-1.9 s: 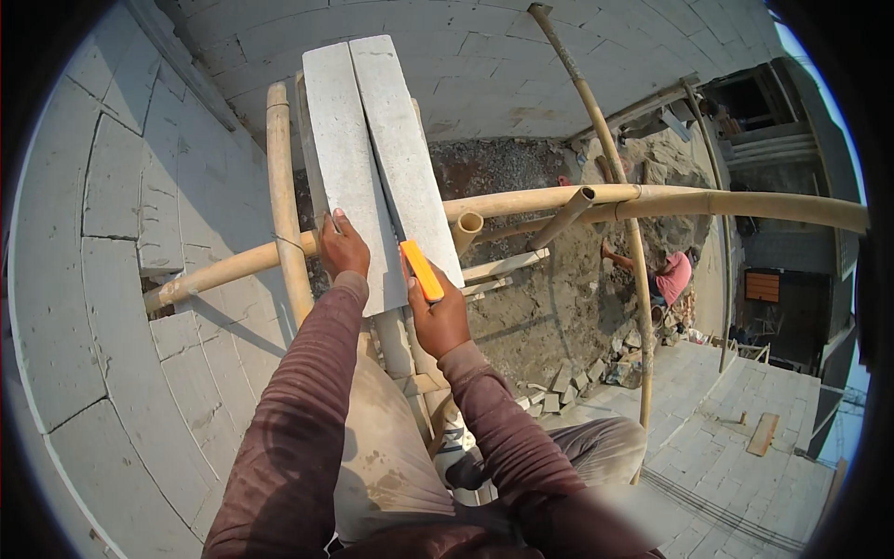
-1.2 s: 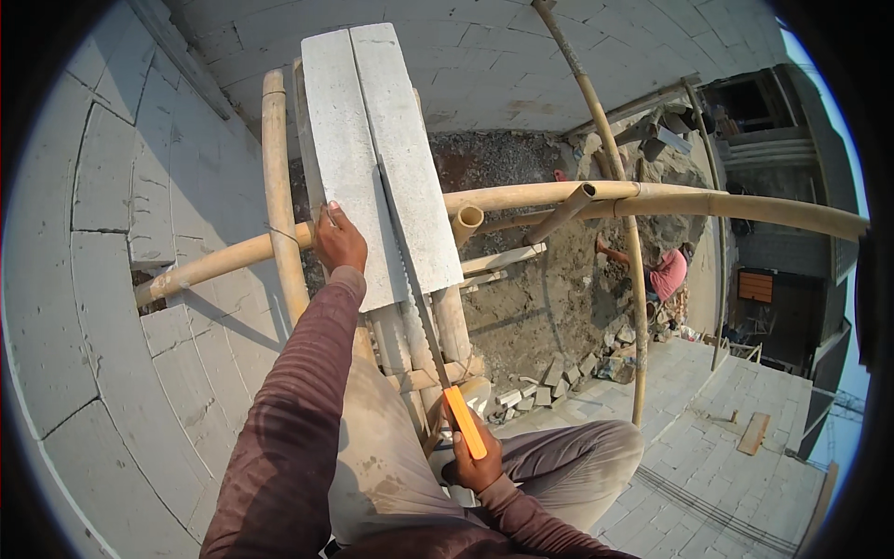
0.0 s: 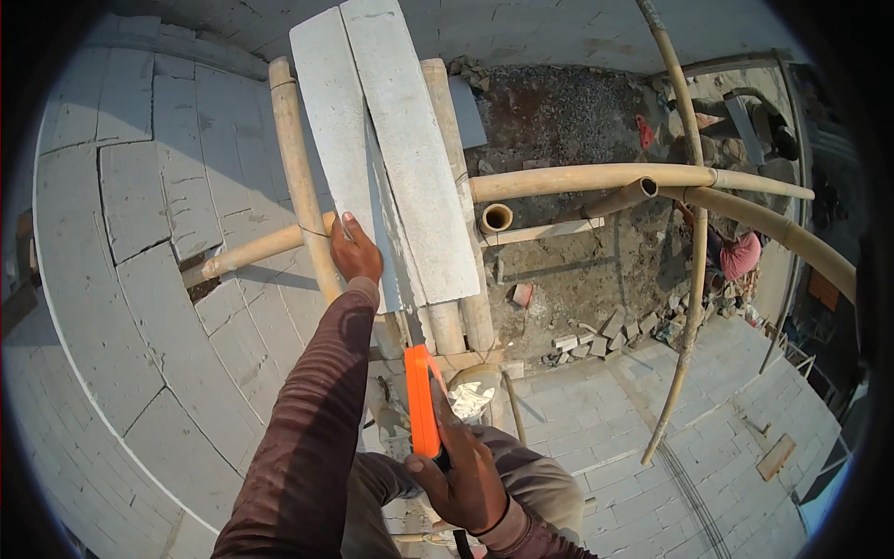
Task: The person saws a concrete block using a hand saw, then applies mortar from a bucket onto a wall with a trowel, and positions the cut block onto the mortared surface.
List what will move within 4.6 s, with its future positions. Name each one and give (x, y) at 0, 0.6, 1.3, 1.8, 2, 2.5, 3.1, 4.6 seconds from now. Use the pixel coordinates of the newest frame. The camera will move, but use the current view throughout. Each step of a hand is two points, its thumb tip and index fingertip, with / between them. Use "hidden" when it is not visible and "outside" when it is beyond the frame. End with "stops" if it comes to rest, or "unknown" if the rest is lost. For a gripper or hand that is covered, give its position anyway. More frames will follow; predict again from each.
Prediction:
hand saw with orange handle: (415, 342) (405, 336) (416, 334) (420, 335) (416, 345) (425, 417) (441, 428) (468, 459)
light grey concrete block half: (346, 154) (345, 154) (377, 169) (377, 166) (370, 170) (369, 206) (365, 223) (401, 280)
light grey concrete block half: (409, 145) (408, 141) (440, 151) (436, 143) (432, 151) (429, 200) (428, 218) (461, 271)
left hand: (348, 215)/(346, 215) (338, 203)/(341, 208) (366, 297)/(411, 304) (371, 287)/(402, 276) (359, 292)/(387, 284) (373, 344)/(394, 331) (377, 358)/(397, 347) (409, 387)/(435, 370)
right hand: (404, 461)/(440, 391) (394, 450)/(413, 410) (416, 429)/(460, 361) (427, 413)/(455, 355) (422, 419)/(446, 366) (422, 488)/(451, 441) (436, 501)/(459, 462) (466, 505)/(484, 477)

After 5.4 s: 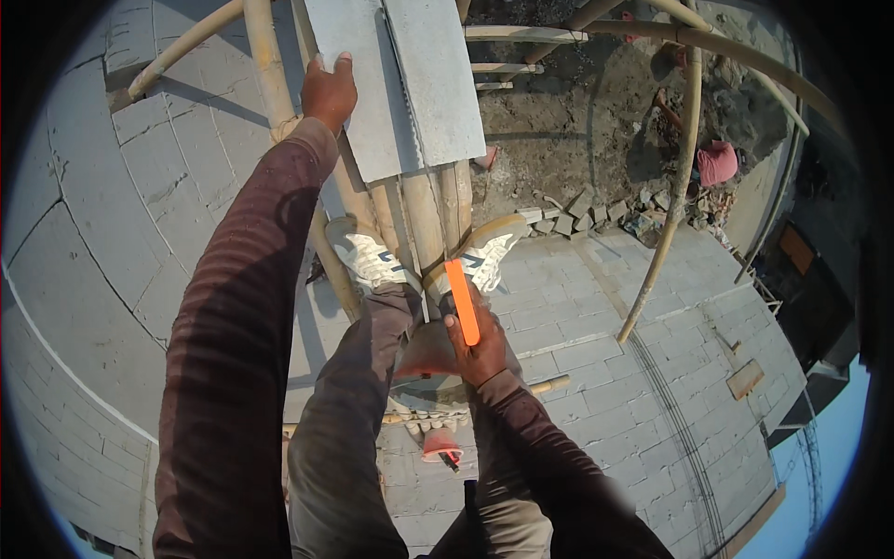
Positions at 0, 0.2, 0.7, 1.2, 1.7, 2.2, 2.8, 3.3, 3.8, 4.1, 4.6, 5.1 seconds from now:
hand saw with orange handle: (447, 245) (436, 163) (434, 236) (427, 210) (434, 235) (442, 216) (437, 205) (414, 197) (437, 270) (529, 354) (561, 441) (567, 534)
light grey concrete block half: (358, 49) (370, 55) (351, 42) (349, 33) (330, 21) (330, 21) (322, 18) (313, 18) outside outside outside (218, 90)
light grey concrete block half: (436, 42) (447, 52) (422, 28) (420, 20) (408, 7) (408, 7) (400, 9) (391, 17) outside outside outside (499, 80)
left hand: (348, 54)/(321, 59) (354, 63)/(338, 62) (348, 70)/(334, 72) (351, 67)/(340, 68) (319, 64)/(306, 73) outside outside outside unknown
right hand: (448, 320)/(464, 287) (433, 236)/(450, 202) (430, 315)/(457, 270) (420, 284)/(435, 250) (429, 347)/(463, 287) (435, 340)/(479, 266) (466, 380)/(484, 319) (455, 395)/(487, 326) (464, 488)/(472, 458) (541, 501)/(559, 466) (562, 548)/(594, 510) outside/(592, 545)

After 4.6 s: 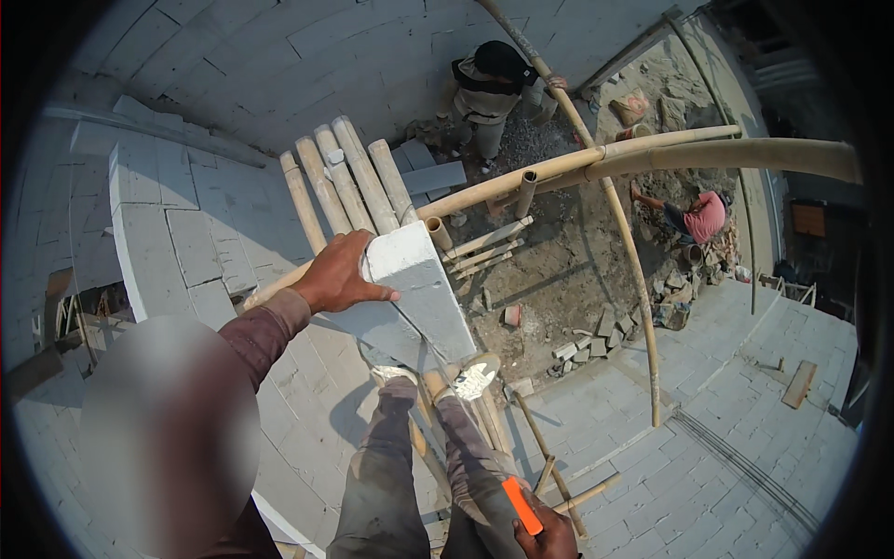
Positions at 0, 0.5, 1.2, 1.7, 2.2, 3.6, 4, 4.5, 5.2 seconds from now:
hand saw with orange handle: (496, 458) (515, 504) (487, 469) (460, 434) (434, 415) (394, 334) (417, 384) (416, 368) (404, 286)
light grey concrete block half: (373, 314) (373, 370) (327, 336) (311, 273) (298, 258) (299, 249) (297, 251) (292, 245) (324, 234)
light grey concrete block half: (423, 286) (446, 349) (398, 303) (361, 233) (349, 216) (352, 206) (349, 206) (341, 200) (375, 193)
left hand: (394, 300)/(372, 247) (425, 396)/(409, 342) (375, 359)/(347, 297) (329, 264)/(293, 221) (321, 230)/(281, 191) (328, 204)/(287, 173) (326, 201)/(287, 171) (317, 195)/(278, 170) (347, 178)/(305, 151)
right hand: (517, 513)/(527, 492) (524, 540)/(536, 514) (498, 526)/(508, 489) (479, 497)/(489, 457) (458, 481)/(468, 443) (404, 383)/(415, 343) (430, 436)/(439, 389) (425, 422)/(435, 383) (403, 316)/(414, 297)

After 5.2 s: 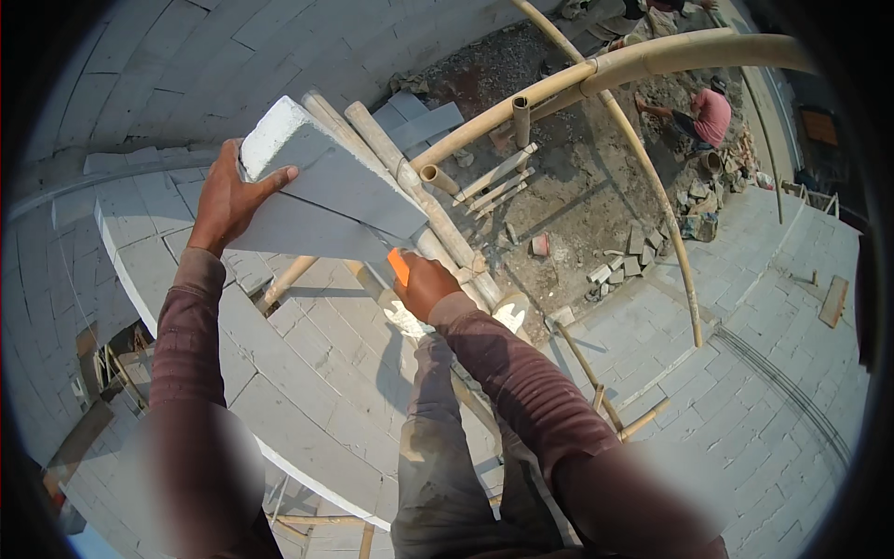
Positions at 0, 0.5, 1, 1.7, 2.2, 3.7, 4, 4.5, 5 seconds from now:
hand saw with orange handle: (391, 252) (388, 250) (395, 264) (418, 297) (429, 300) (448, 299) (406, 263) stops
light grey concrete block half: (293, 226) (296, 224) (287, 235) (273, 249) (269, 248) (263, 254) (275, 248) (270, 253) (269, 255)
light grey concrete block half: (332, 170) (331, 171) (320, 180) (304, 196) (301, 194) (285, 202) (298, 197) (289, 201) (287, 202)
left hand: (294, 168)/(250, 155) (287, 170)/(247, 149) (270, 178)/(233, 161) (251, 198)/(218, 187) (234, 193)/(208, 187) (195, 195)/(154, 188) (209, 194)/(172, 185) (193, 202)/(174, 197) (194, 201)/(173, 201)
right hand: (397, 283)/(405, 260) (393, 278)/(399, 257) (405, 299)/(410, 271) (445, 349)/(445, 321) (464, 353)/(462, 334) (455, 320)/(453, 301) (434, 301)/(431, 284) stops

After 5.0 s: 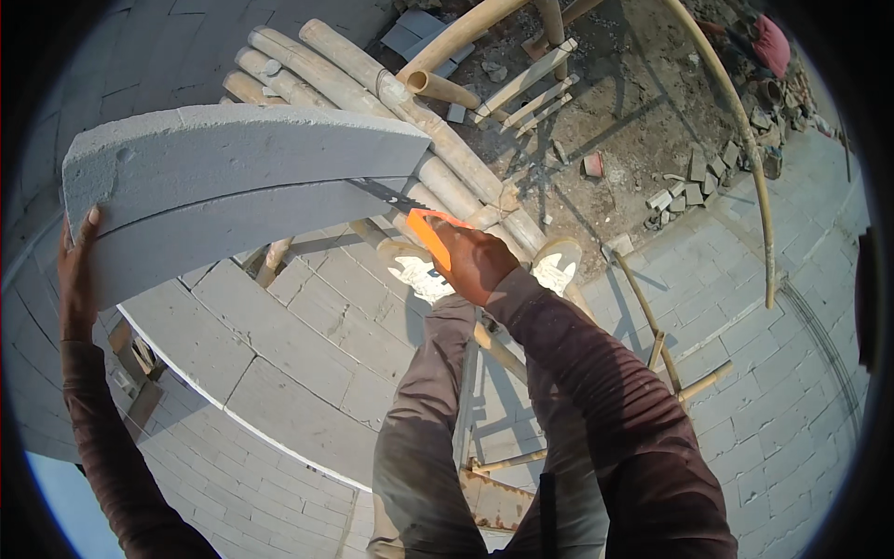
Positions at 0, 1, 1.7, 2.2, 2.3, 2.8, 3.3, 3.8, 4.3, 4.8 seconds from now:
hand saw with orange handle: (408, 208) (406, 204) (494, 254) (494, 252) (467, 232) (461, 219) (464, 218) (459, 211) (452, 203) (468, 205)
light grey concrete block half: (214, 229) (216, 219) (209, 232) (212, 243) (220, 241) (224, 248) (224, 247) (224, 249) (231, 251) (237, 249)
light grey concrete block half: (226, 154) (234, 146) (229, 157) (225, 165) (231, 164) (232, 166) (232, 168) (232, 167) (240, 168) (243, 167)
left hand: (92, 211)/(93, 209) (85, 206)/(86, 208) (68, 229)/(81, 231) (73, 246)/(87, 250) (75, 245)/(92, 251) (78, 245)/(93, 252) (80, 252)/(96, 256) (75, 258)/(92, 261) (78, 265)/(96, 270) (78, 267)/(98, 272)
right hand: (453, 264)/(447, 234) (441, 254)/(439, 227) (561, 326)/(555, 289) (558, 322)/(553, 286) (517, 291)/(512, 257) (514, 274)/(508, 244) (517, 273)/(509, 241) (517, 268)/(510, 241) (503, 254)/(494, 227) (518, 253)/(514, 231)

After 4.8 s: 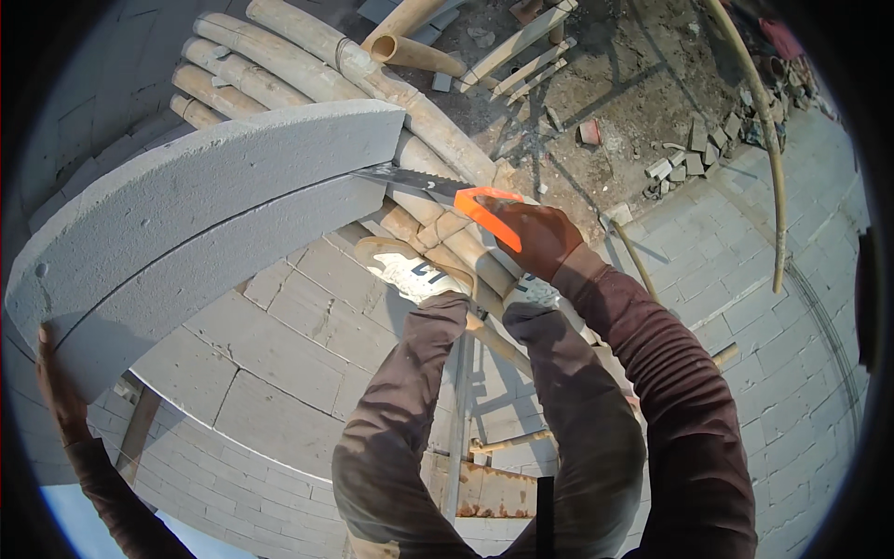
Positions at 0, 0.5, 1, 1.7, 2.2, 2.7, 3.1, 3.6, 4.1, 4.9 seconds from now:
hand saw with orange handle: (447, 191) (426, 182) (453, 184) (419, 180) (454, 188) (661, 330) (309, 38) (253, 96) stops
light grey concrete block half: (193, 273) (206, 271) (198, 276) (204, 283) (200, 281) (169, 355) (171, 407) (189, 420) (203, 455) (273, 381)
light grey concrete block half: (186, 179) (195, 180) (185, 188) (188, 196) (182, 195) (130, 285) (142, 347) (160, 368) (208, 349) (757, 541)
left hand: (39, 337)/(60, 331) (43, 345)/(62, 336) (40, 346)/(60, 339) (43, 349)/(62, 344) (45, 348)/(55, 332) (101, 392)/(84, 349) (182, 445)/(122, 401) (224, 464)/(141, 424) (236, 469)/(154, 433) (253, 432)/(153, 380)
right hand: (511, 247)/(505, 221) (489, 230)/(478, 205) (517, 226)/(505, 201) (462, 207)/(450, 182) (508, 222)/(500, 198) (693, 380)/(699, 359) (435, 74)/(447, 49) (294, 89)/(294, 56) (258, 390)/(186, 321) outside/(762, 527)

